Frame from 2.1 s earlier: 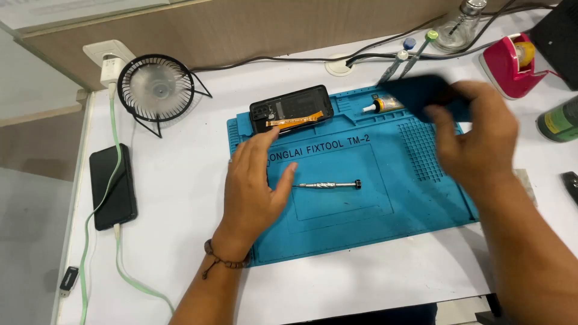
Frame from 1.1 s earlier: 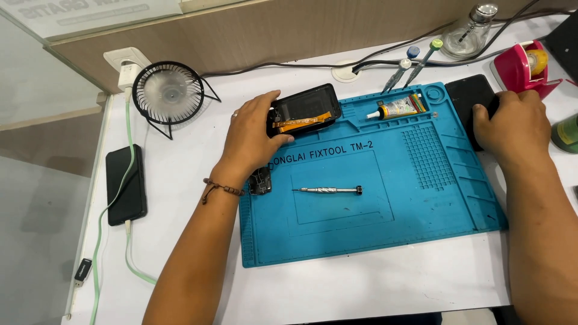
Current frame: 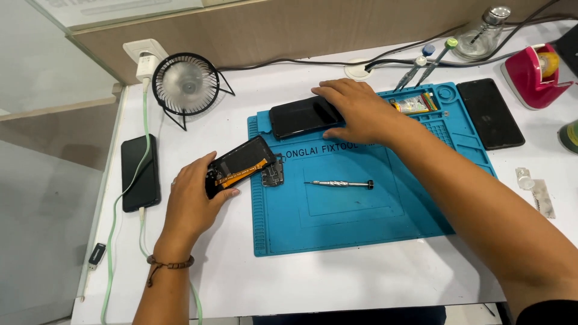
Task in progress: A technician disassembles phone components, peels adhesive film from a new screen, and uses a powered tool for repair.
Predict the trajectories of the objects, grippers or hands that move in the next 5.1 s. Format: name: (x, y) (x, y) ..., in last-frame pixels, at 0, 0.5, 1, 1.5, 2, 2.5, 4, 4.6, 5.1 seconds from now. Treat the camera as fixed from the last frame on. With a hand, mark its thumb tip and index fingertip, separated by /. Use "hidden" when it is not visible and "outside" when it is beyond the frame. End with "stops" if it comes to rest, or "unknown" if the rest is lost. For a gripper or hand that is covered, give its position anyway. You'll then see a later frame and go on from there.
phone body frame: (305, 118) (305, 119) (307, 118) (307, 118) (307, 121) (307, 122) (318, 140) (323, 147) (323, 147)
phone screen panel with film layers: (305, 116) (305, 116) (307, 114) (307, 114) (307, 119) (307, 120) (321, 140) (325, 147) (325, 147)
left hand: (236, 191)/(213, 153) (231, 196)/(210, 164) (229, 198)/(212, 167) (250, 167)/(236, 141) (281, 130)/(272, 122) (282, 121)/(272, 121) (333, 160)/(306, 113) (334, 164)/(314, 119) (331, 164)/(316, 120)
right hand: (327, 135)/(317, 91) (323, 132)/(317, 96) (323, 127)/(317, 97) (323, 129)/(318, 102) (327, 139)/(320, 100) (328, 141)/(321, 102) (330, 179)/(325, 133) (337, 144)/(319, 128) (333, 141)/(315, 126)

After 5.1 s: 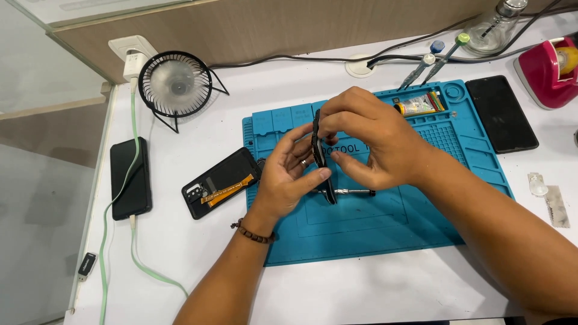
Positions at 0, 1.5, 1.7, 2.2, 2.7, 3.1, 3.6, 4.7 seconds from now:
phone body frame: (322, 155) (329, 159) (333, 159) (326, 153) (329, 152) (313, 149) (276, 137) (298, 133)
phone screen panel with film layers: (324, 155) (332, 159) (338, 160) (342, 178) (358, 174) (378, 162) (384, 145) (403, 137)
left hand: (331, 173)/(314, 124) (335, 180)/(320, 128) (339, 181)/(324, 129) (337, 175)/(322, 127) (337, 176)/(324, 130) (315, 163)/(302, 123) (263, 136)/(261, 111) (293, 117)/(286, 107)
right hand: (332, 150)/(312, 134) (351, 145)/(339, 142) (356, 144)/(336, 141) (370, 150)/(346, 165) (388, 161)/(382, 171) (410, 166)/(405, 171) (426, 153)/(420, 159) (450, 130)/(467, 140)

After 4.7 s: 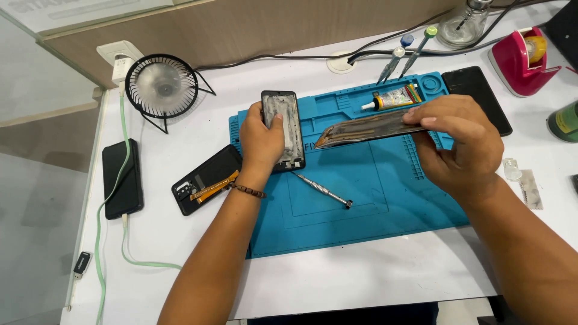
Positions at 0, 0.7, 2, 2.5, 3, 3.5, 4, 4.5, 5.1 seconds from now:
phone screen panel with film layers: (375, 127) (359, 166) (361, 154) (360, 157) (364, 158) (360, 161) (348, 171) (344, 170) (350, 172)
left hand: (278, 114)/(271, 106) (349, 199)/(341, 140) (323, 183)/(307, 143) (324, 185)/(315, 144) (344, 202)/(329, 145) (325, 183)/(321, 146) (329, 187)/(324, 156) (325, 183)/(320, 151) (337, 191)/(328, 149)
right hand: (419, 118)/(430, 127) (392, 166)/(397, 168) (368, 181)/(380, 110) (370, 191)/(384, 115) (373, 187)/(386, 111) (368, 189)/(388, 116) (345, 214)/(365, 143) (343, 208)/(366, 147) (348, 204)/(366, 144)

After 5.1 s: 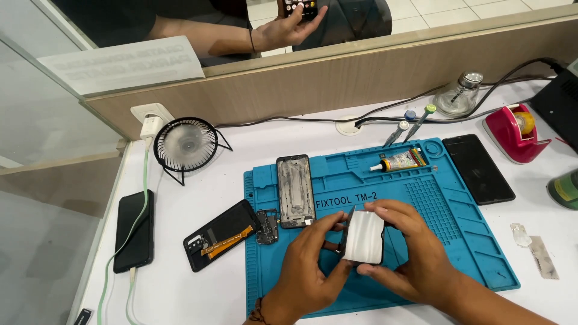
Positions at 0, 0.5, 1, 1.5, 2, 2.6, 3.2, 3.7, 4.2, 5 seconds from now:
phone screen panel with film layers: (364, 237) (364, 238) (364, 238) (364, 240) (368, 244) (373, 243) (375, 245) (375, 249) (376, 251) (369, 246)
left hand: (352, 256)/(342, 212) (355, 259)/(345, 213) (356, 261)/(349, 215) (356, 264)/(349, 215) (359, 269)/(351, 218) (359, 276)/(345, 219) (361, 279)/(346, 221) (361, 282)/(348, 224) (363, 285)/(350, 226) (361, 274)/(347, 222)
right hand: (363, 269)/(379, 211) (361, 271)/(378, 212) (360, 274)/(377, 214) (359, 275)/(376, 217) (362, 281)/(382, 220) (375, 277)/(395, 214) (377, 279)/(397, 216) (379, 284)/(398, 218) (377, 284)/(394, 220) (371, 279)/(385, 215)

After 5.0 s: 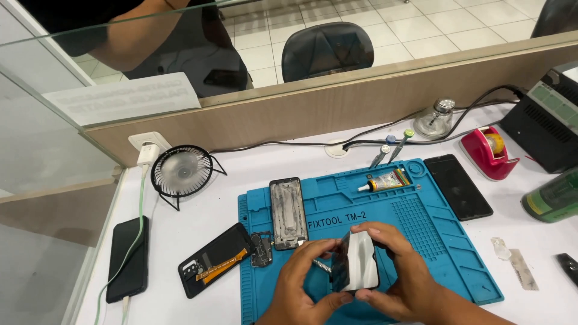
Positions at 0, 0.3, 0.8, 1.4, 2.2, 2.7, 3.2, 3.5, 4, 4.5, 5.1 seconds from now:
phone screen panel with film layers: (358, 262) (357, 260) (357, 255) (357, 254) (356, 248) (356, 247) (359, 244) (360, 243) (353, 241) (348, 239) (335, 245)
left hand: (352, 289)/(337, 240) (350, 287)/(334, 237) (346, 281)/(331, 234) (339, 280)/(329, 233) (336, 272)/(322, 231) (336, 270)/(323, 232) (340, 272)/(325, 235) (344, 274)/(327, 237) (330, 267)/(313, 227) (316, 263)/(297, 221) (293, 253)/(285, 217)
right hand: (361, 294)/(371, 231) (361, 295)/(372, 231) (364, 284)/(373, 223) (366, 281)/(369, 224) (367, 274)/(378, 212) (366, 274)/(369, 212) (373, 260)/(369, 210) (376, 255)/(372, 209) (367, 265)/(357, 223) (374, 264)/(365, 232) (360, 283)/(358, 241)

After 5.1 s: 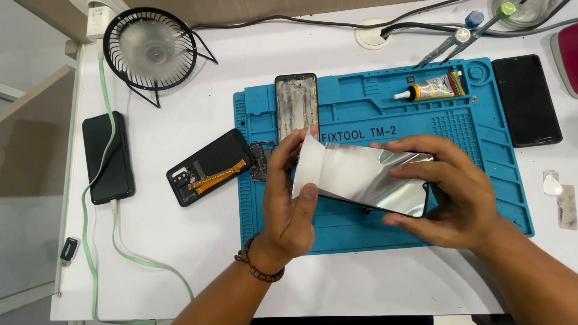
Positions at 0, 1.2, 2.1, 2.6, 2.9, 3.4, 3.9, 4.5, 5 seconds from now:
phone screen panel with film layers: (366, 177) (345, 178) (350, 178) (356, 184) (359, 184) (344, 185) stops
left hand: (309, 186)/(298, 134) (285, 165)/(298, 135) (272, 162)/(291, 133) (284, 166)/(302, 136) (288, 168)/(303, 138) (304, 173)/(320, 145) (301, 174)/(319, 146) (303, 172)/(317, 144) (310, 173)/(323, 146)
right hand: (388, 223)/(396, 173) (362, 213)/(367, 145) (376, 204)/(370, 153) (390, 172)/(378, 170) (386, 174)/(380, 173) (348, 229)/(342, 162) (349, 216)/(341, 170) (347, 215)/(338, 180) (344, 216)/(335, 178)

